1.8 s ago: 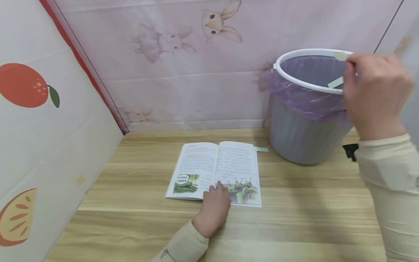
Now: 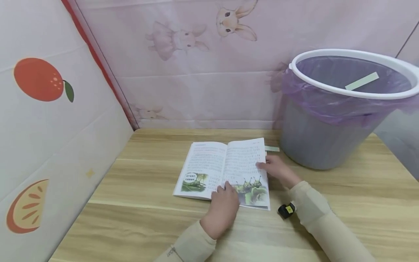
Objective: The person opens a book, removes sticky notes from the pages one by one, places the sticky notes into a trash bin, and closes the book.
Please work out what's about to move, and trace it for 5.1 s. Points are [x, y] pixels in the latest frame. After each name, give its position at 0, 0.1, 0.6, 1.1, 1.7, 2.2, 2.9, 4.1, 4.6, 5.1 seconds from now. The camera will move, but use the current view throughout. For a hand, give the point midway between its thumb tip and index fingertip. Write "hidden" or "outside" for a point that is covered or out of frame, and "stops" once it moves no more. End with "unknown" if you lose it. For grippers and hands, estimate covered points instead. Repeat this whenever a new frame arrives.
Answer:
pale green square sticky note: hidden hidden hidden [244, 158] [244, 158] [238, 155] [242, 151] [251, 141] [262, 120] hidden
left hand: [230, 193] [235, 199] [252, 210] [236, 193] [228, 190] [228, 191] [226, 190] stops
right hand: [254, 163] [253, 165] [251, 165] [245, 184] [244, 185] [242, 162] [249, 155] [257, 144] [270, 124] unknown

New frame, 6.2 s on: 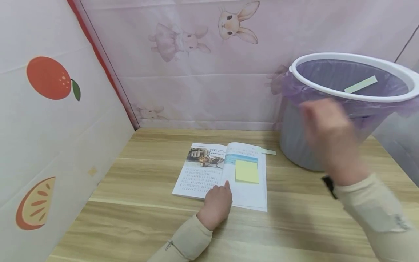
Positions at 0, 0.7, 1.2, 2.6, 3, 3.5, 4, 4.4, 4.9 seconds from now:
yellow square sticky note: [247, 172] [242, 167] [241, 163] [253, 157] [255, 155] [259, 150] [275, 133] [372, 54] [353, 80]
right hand: [301, 113] [243, 174] [248, 168] [261, 158] [263, 156] [267, 152] [288, 134] [383, 65] [368, 79]

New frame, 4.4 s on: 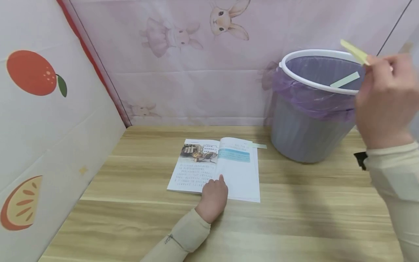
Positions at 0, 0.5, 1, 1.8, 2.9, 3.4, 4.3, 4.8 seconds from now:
yellow square sticky note: [355, 52] [339, 76] hidden hidden hidden hidden hidden hidden
narrow green sticky strip: [257, 146] [257, 146] [257, 146] [253, 146] [252, 144] [251, 143] [252, 141] [279, 120]
right hand: [365, 63] [352, 75] unknown

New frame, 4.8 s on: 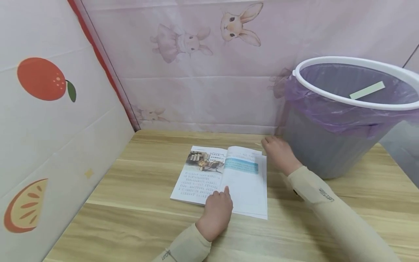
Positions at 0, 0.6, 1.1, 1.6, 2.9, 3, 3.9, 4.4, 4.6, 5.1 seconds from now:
green children's book: [222, 180] [222, 180] [222, 180] [206, 175] [201, 172] [201, 172] [201, 160] [233, 150] [235, 150] [250, 178]
narrow green sticky strip: [291, 130] [361, 84] hidden hidden hidden hidden hidden hidden hidden hidden
left hand: [223, 195] [223, 193] [224, 195] [246, 224] [215, 182] [215, 182] [200, 168] [208, 150] [209, 153] [226, 181]
right hand: [263, 145] [367, 83] [355, 110] [346, 140] [297, 153] [294, 154] [271, 163] [238, 171] [247, 166] [267, 186]

